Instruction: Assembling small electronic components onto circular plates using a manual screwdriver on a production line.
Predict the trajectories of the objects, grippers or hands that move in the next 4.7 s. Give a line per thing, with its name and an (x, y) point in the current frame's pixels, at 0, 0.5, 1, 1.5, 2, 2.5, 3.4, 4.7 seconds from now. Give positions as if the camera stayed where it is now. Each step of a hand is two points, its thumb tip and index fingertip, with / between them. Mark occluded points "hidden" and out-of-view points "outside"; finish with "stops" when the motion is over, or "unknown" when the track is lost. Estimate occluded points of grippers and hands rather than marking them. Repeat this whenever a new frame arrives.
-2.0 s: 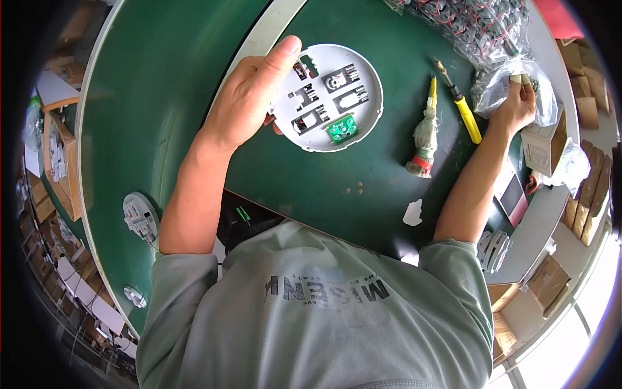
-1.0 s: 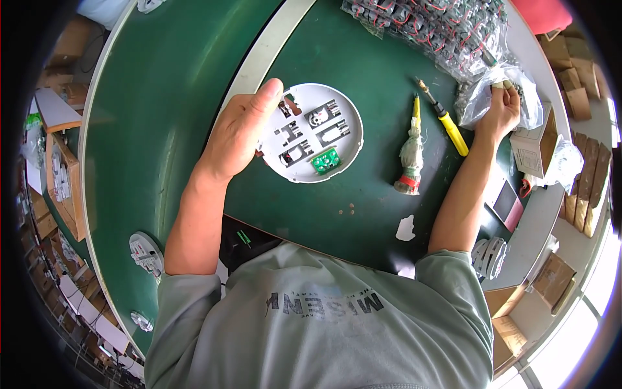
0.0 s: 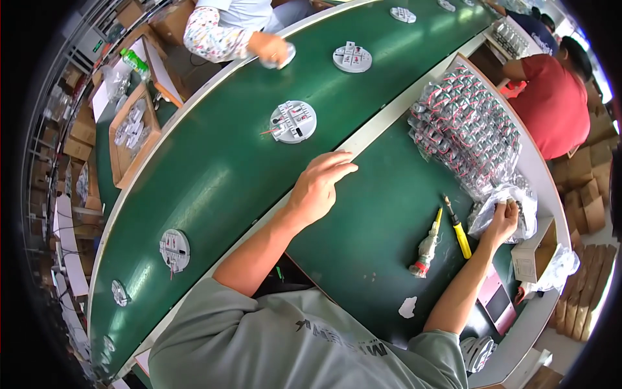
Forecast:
round gray plastic plate: (352, 58) (352, 58) (352, 58) (352, 58) (353, 82) (383, 153) (384, 192) hidden
left hand: (325, 176)/(350, 160) (351, 173)/(369, 160) (372, 164)/(378, 152) (369, 104)/(353, 83) (347, 69)/(344, 66) (363, 151)/(366, 140) (372, 219)/(377, 169) unknown
right hand: (503, 200)/(508, 196) (513, 192)/(517, 189) (517, 202)/(518, 197) (506, 200)/(510, 196) (513, 191)/(517, 189) (515, 192)/(520, 192) (392, 208)/(393, 198) (473, 123)/(481, 106)

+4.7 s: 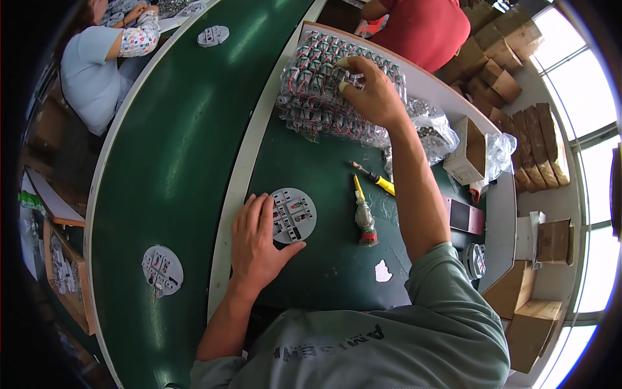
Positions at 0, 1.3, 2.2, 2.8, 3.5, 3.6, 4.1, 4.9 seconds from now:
round gray plastic plate: hidden (288, 211) (288, 211) (287, 215) (291, 217) (293, 216) (296, 208) (300, 206)
plastic-wrapped yellow tool with red band: (363, 214) (363, 214) (363, 214) (363, 214) (366, 208) (372, 207) (299, 217) (328, 214)
small circuit module with red wires: hidden (320, 252) (278, 229) (274, 233) (275, 224) stops
right hand: (343, 85)/(343, 61) (329, 258)/(327, 245) (290, 233)/(284, 220) (288, 233)/(275, 225) (360, 218)/(376, 186) (365, 218)/(378, 191) (286, 232)/(287, 205) (301, 215)/(308, 195)

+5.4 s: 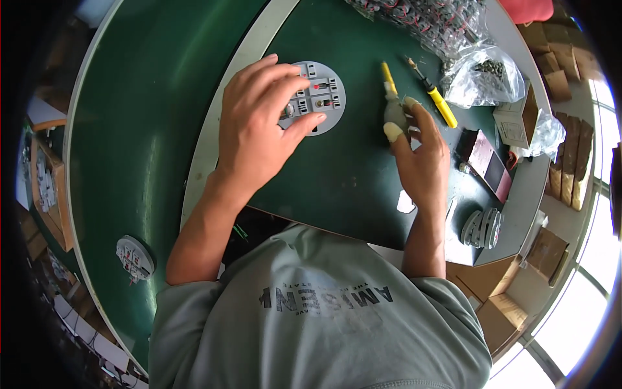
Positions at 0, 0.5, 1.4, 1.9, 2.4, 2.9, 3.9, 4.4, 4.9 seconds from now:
round gray plastic plate: (309, 98) (314, 87) (306, 85) (310, 86) (308, 92) stops
small circuit module with red wires: hidden hidden hidden (324, 104) (320, 113) (319, 113) (318, 115) (316, 119) (316, 120)
left hand: (314, 118)/(305, 79) (320, 95)/(317, 87) (298, 129)/(297, 69) (282, 47)/(291, 79) (280, 46)/(292, 78) (276, 47)/(288, 79) (278, 53)/(292, 80) stops
right hand: (398, 124)/(413, 101) (474, 61)/(478, 60) (469, 59)/(473, 55) (482, 56)/(486, 57) (480, 53)/(485, 54) (478, 54)/(482, 54) stops

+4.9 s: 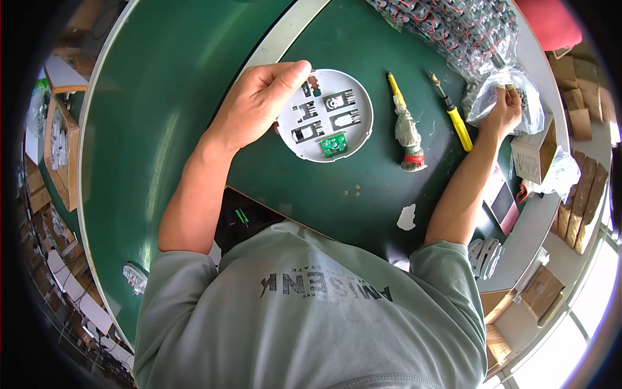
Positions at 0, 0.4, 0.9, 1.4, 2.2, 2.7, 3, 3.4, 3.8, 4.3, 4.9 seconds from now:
round gray plastic plate: (325, 116) (326, 117) (218, 31) (114, 78) stops
round gray plastic plate: hidden outside outside (228, 1) (333, 111) (336, 108) (331, 112) hidden hidden hidden (339, 101)
small circuit module with red wires: (333, 146) (331, 146) (248, 41) hidden hidden hidden hidden hidden hidden hidden hidden
left hand: (301, 68)/(312, 92) (299, 63)/(310, 95) (198, 44)/(211, 46) outside (305, 107)/(287, 76) (328, 146)/(325, 69) (326, 149)/(323, 74) unknown
right hand: (500, 83)/(504, 82) (500, 81)/(503, 80) (498, 89)/(500, 85) (494, 84)/(495, 82) (514, 99)/(516, 97) (344, 140)/(347, 126) (346, 138)/(348, 119) outside outside outside (360, 146)/(368, 116)

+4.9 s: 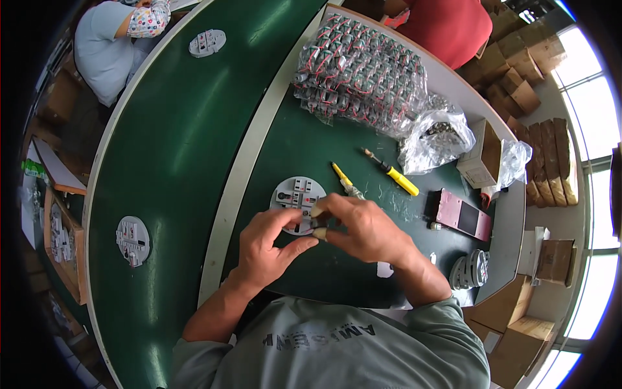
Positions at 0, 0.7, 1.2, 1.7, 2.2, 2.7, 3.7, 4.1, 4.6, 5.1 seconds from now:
plastic-wrapped yellow tool with red band: (351, 190) (351, 190) (351, 190) (351, 190) (351, 190) (351, 190) (303, 195) (356, 190) (311, 189) (354, 191)
small circuit module with red wires: (317, 223) (325, 240) (319, 246) (321, 244) (284, 209) (280, 210) (278, 208) (277, 207) (277, 207) hidden
left hand: (310, 239)/(296, 211) (314, 235)/(311, 233) (307, 240)/(302, 241) (286, 239)/(279, 223) (290, 231)/(271, 169) (295, 225)/(271, 165) (294, 229)/(272, 174) (293, 224)/(275, 172) (288, 226)/(274, 172) (305, 204)/(298, 190)
right hand: (323, 233)/(321, 209) (327, 249)/(326, 235) (325, 253)/(322, 241) (329, 249)/(327, 237) (288, 213)/(284, 202) (292, 215)/(281, 205) (288, 215)/(290, 183) (314, 204)/(324, 176) (302, 201)/(313, 180) (370, 191)/(378, 173)

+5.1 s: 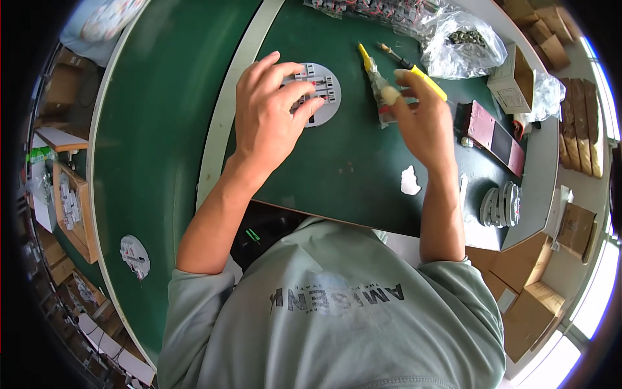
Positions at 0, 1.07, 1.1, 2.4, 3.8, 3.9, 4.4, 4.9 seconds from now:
round gray plastic plate: (310, 94) (293, 81) (286, 81) (284, 105) (131, 116) stops
round gray plastic plate: (161, 21) (161, 21) (161, 21) (161, 21) (161, 21) (165, 33) (202, 27) (287, 95)
left hand: (316, 104)/(307, 87) (298, 112)/(283, 79) (281, 98)/(274, 81) (236, 69)/(244, 112) (169, 51)/(157, 44) (168, 43)/(158, 38) (173, 47)/(174, 43) (245, 97)/(244, 88)
right hand: (392, 91)/(401, 73) (455, 27)/(460, 25) (455, 27)/(459, 26) (450, 31)/(452, 30) (449, 42)/(453, 40) (435, 41)/(438, 38) (436, 39)/(437, 33) (440, 37)/(443, 30)

